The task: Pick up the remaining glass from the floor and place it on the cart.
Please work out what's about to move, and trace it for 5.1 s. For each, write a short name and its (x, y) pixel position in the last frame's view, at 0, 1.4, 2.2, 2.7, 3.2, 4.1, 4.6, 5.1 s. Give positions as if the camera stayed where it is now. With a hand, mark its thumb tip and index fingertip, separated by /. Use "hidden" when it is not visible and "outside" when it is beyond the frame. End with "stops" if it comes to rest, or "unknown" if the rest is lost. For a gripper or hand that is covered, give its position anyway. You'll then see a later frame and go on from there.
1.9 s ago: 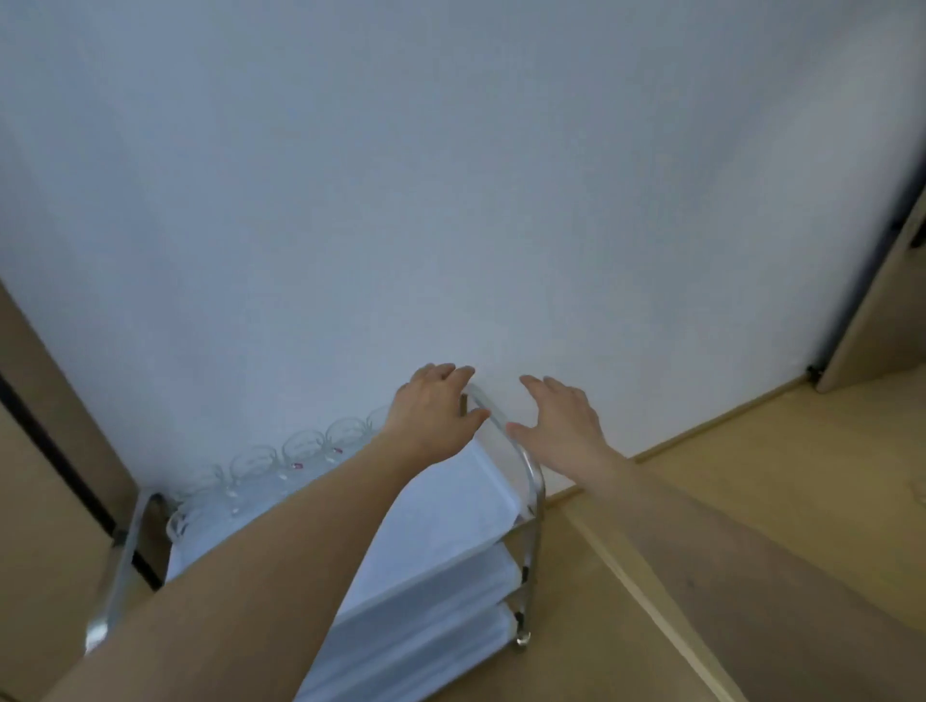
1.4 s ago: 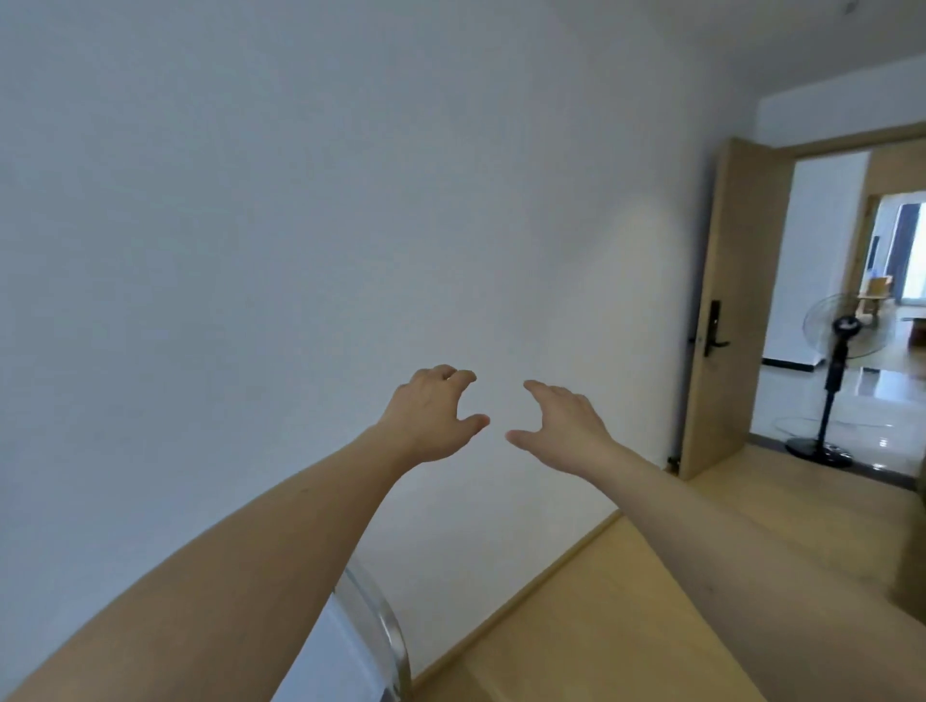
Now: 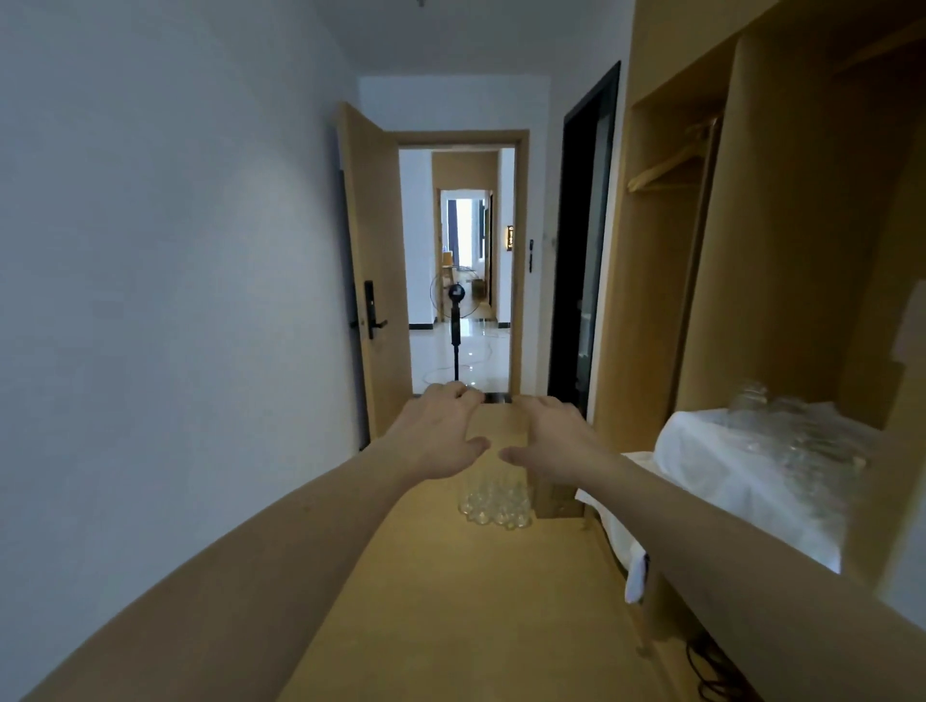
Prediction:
tall clear glass tumbler: hidden (752, 396) (752, 396) (752, 396) (752, 396) (754, 400) (798, 329) (811, 307)
tall clear glass tumbler: hidden (795, 415) (795, 415) (795, 415) (795, 415) (800, 414) (848, 347) (877, 317)
left hand: (491, 437)/(481, 391) (596, 362)/(602, 341) (681, 378)/(694, 363) (721, 381)/(740, 367) (742, 385)/(762, 378) (746, 404)/(775, 403) (799, 332)/(801, 316) (809, 306)/(812, 309)
right hand: (495, 450)/(512, 395) (599, 374)/(623, 355) (682, 390)/(708, 378) (738, 390)/(768, 381) (771, 392)/(800, 387) (767, 401)/(793, 399) (822, 342)/(859, 328) (854, 295)/(898, 314)

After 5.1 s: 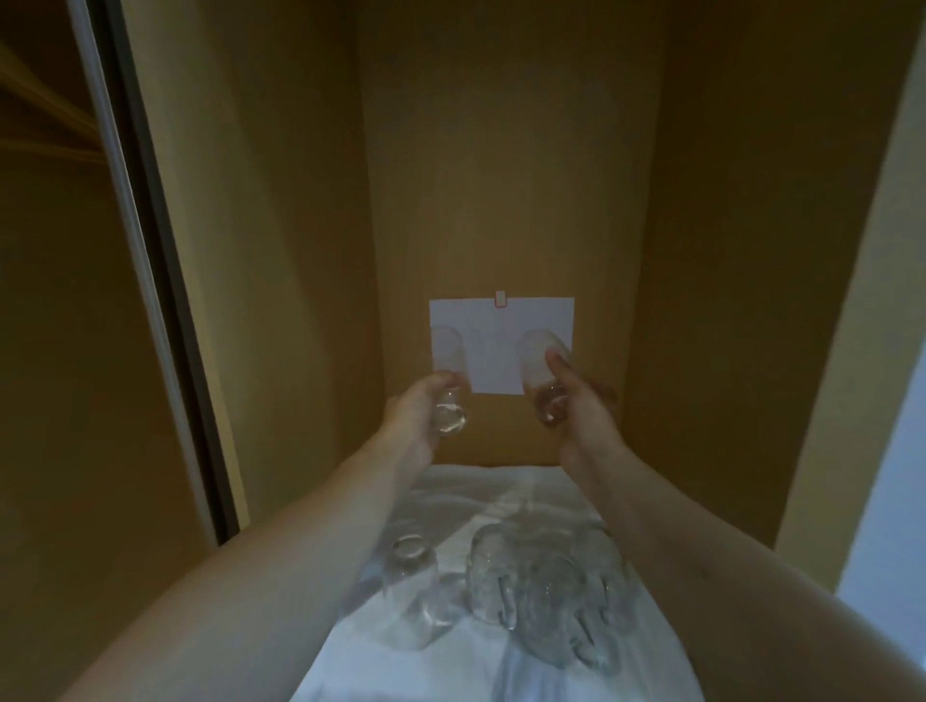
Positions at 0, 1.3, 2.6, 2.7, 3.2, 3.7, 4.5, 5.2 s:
tall clear glass tumbler: (449, 381) (501, 440) hidden hidden hidden hidden hidden hidden
tall clear glass tumbler: (546, 376) (631, 493) hidden hidden hidden hidden hidden hidden
left hand: (455, 381)/(457, 385) (532, 458)/(526, 420) unknown
right hand: (541, 357)/(561, 366) (572, 502)/(618, 483) unknown

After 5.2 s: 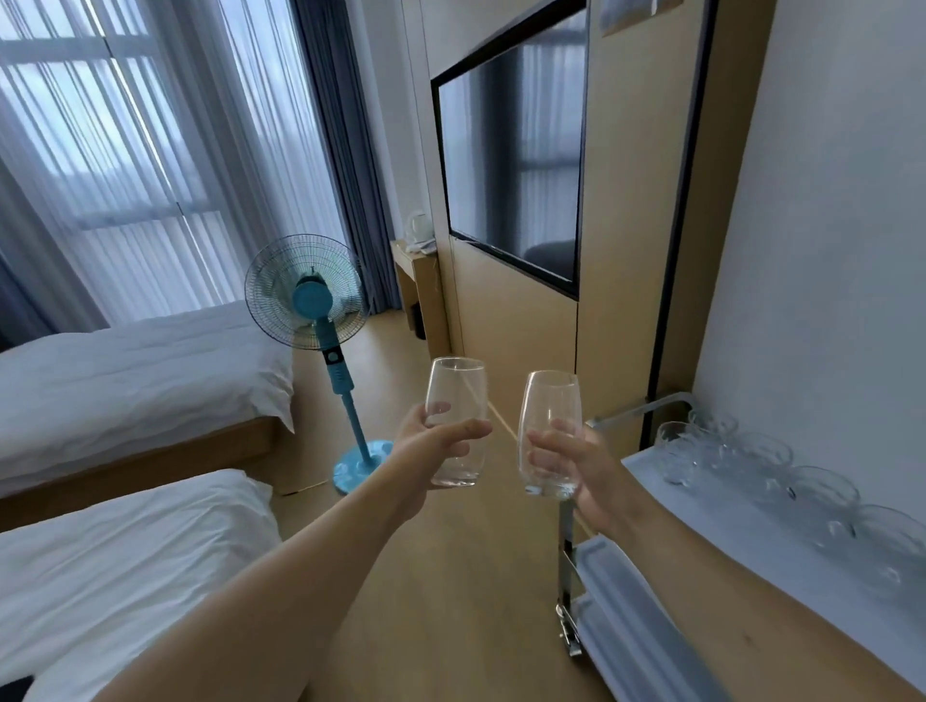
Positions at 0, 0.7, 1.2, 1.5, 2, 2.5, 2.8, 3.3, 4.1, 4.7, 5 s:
tall clear glass tumbler: (456, 421) (517, 439) (573, 559) (605, 611) (637, 689) (686, 680) (704, 686) (719, 692) (723, 693) (728, 699) (730, 699)
tall clear glass tumbler: (550, 434) (571, 465) (622, 606) (654, 669) outside outside outside outside outside outside outside
left hand: (491, 427)/(456, 406) (544, 456)/(540, 454) (593, 588)/(590, 582) (622, 647)/(618, 627) outside/(650, 695) outside/(708, 667) outside/(727, 673) outside/(741, 669) outside/(743, 672) outside/(747, 677) outside/(747, 680)
right hand: (525, 440)/(532, 424) (570, 480)/(600, 486) (610, 625)/(629, 643) (634, 683)/(659, 697) outside outside outside outside outside outside outside

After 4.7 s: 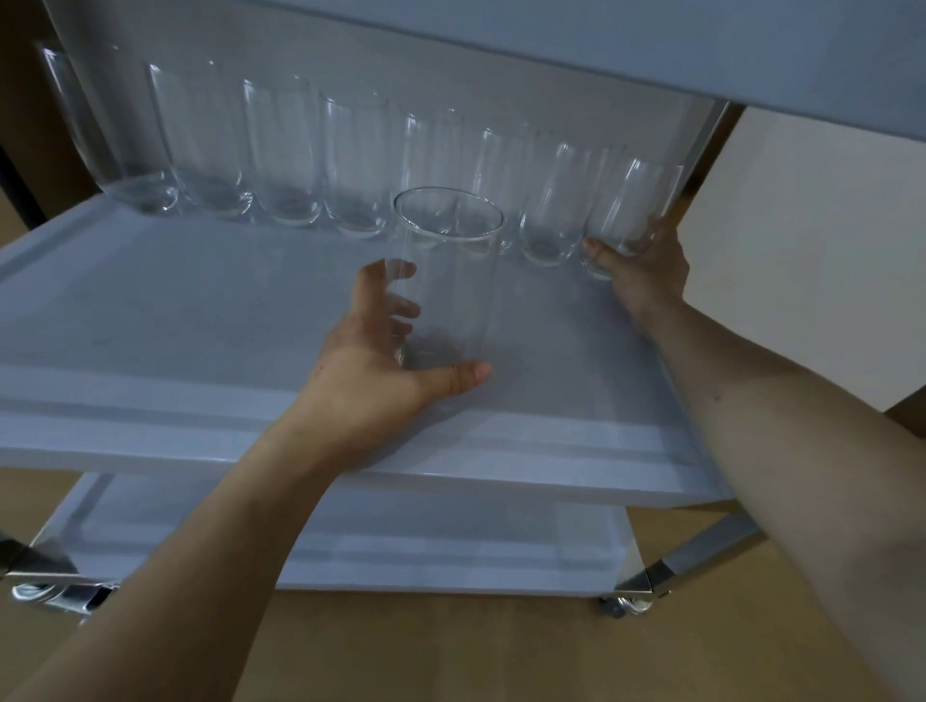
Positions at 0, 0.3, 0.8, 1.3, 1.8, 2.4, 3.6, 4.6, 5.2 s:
tall clear glass tumbler: (443, 284) (443, 285) (447, 277) (245, 270) outside (48, 158) (52, 156) hidden hidden
left hand: (486, 372)/(420, 265) (484, 366)/(424, 271) (487, 362)/(422, 269) (332, 338)/(236, 247) (124, 301)/outside (145, 224)/(44, 173) (103, 284)/(31, 227) unknown
right hand: (582, 232)/(644, 213) (574, 237)/(641, 214) (518, 296)/(577, 255) (350, 339)/(387, 276) (173, 335)/(207, 301) (178, 331)/(197, 292) (178, 336)/(203, 299) unknown

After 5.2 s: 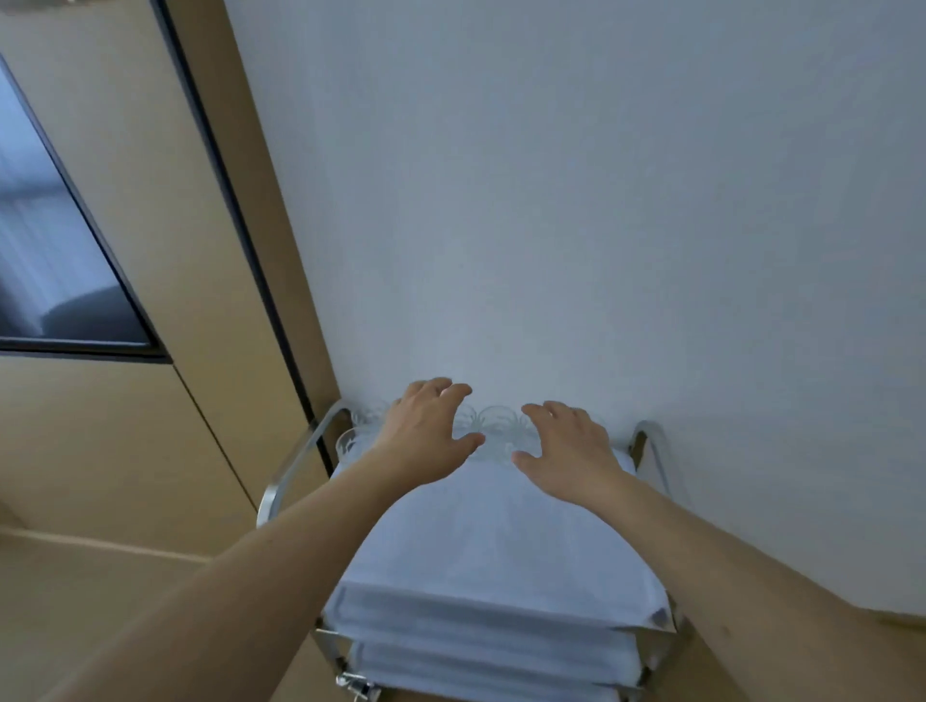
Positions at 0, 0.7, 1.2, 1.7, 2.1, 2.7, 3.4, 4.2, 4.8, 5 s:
left hand: (480, 430)/(465, 383) (789, 409)/(808, 354) outside unknown
right hand: (513, 448)/(525, 403) (795, 450)/(861, 414) outside unknown

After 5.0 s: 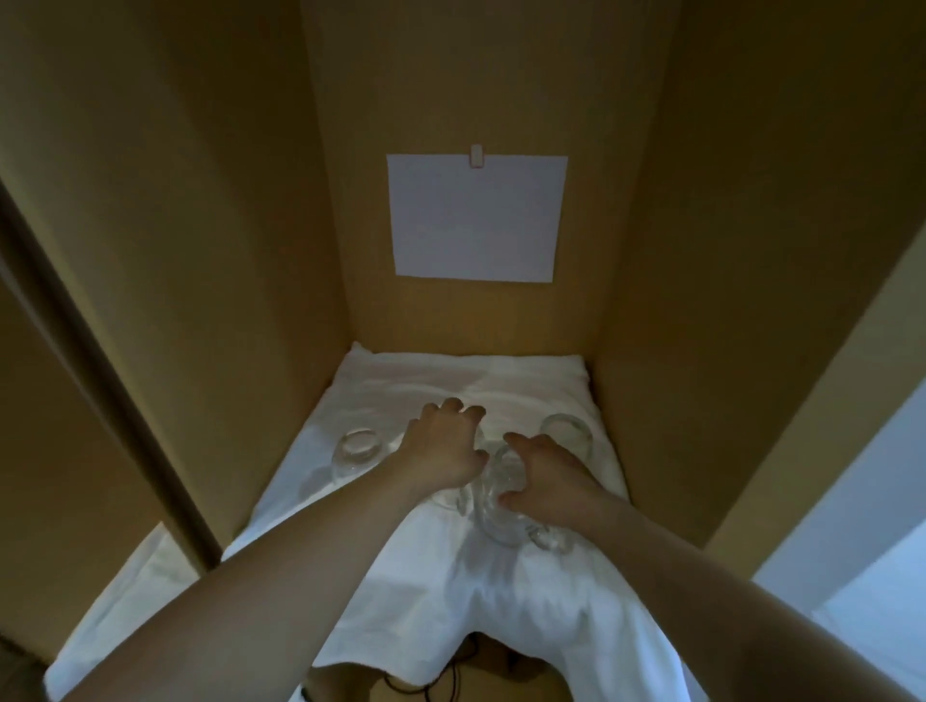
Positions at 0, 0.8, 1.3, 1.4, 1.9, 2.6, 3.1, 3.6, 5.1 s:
dimpled glass mug with handle: (453, 463) (461, 476) (465, 528) (474, 535) outside outside hidden hidden hidden
dimpled glass mug with handle: (505, 495) (507, 502) (554, 566) (582, 582) outside hidden hidden hidden hidden
left hand: (483, 453)/(478, 406) (476, 475)/(484, 441) (491, 551)/(492, 477) (509, 564)/(490, 483) outside/(690, 600) unknown
right hand: (495, 497)/(506, 436) (493, 512)/(507, 445) (537, 607)/(564, 499) (559, 641)/(588, 516) outside unknown

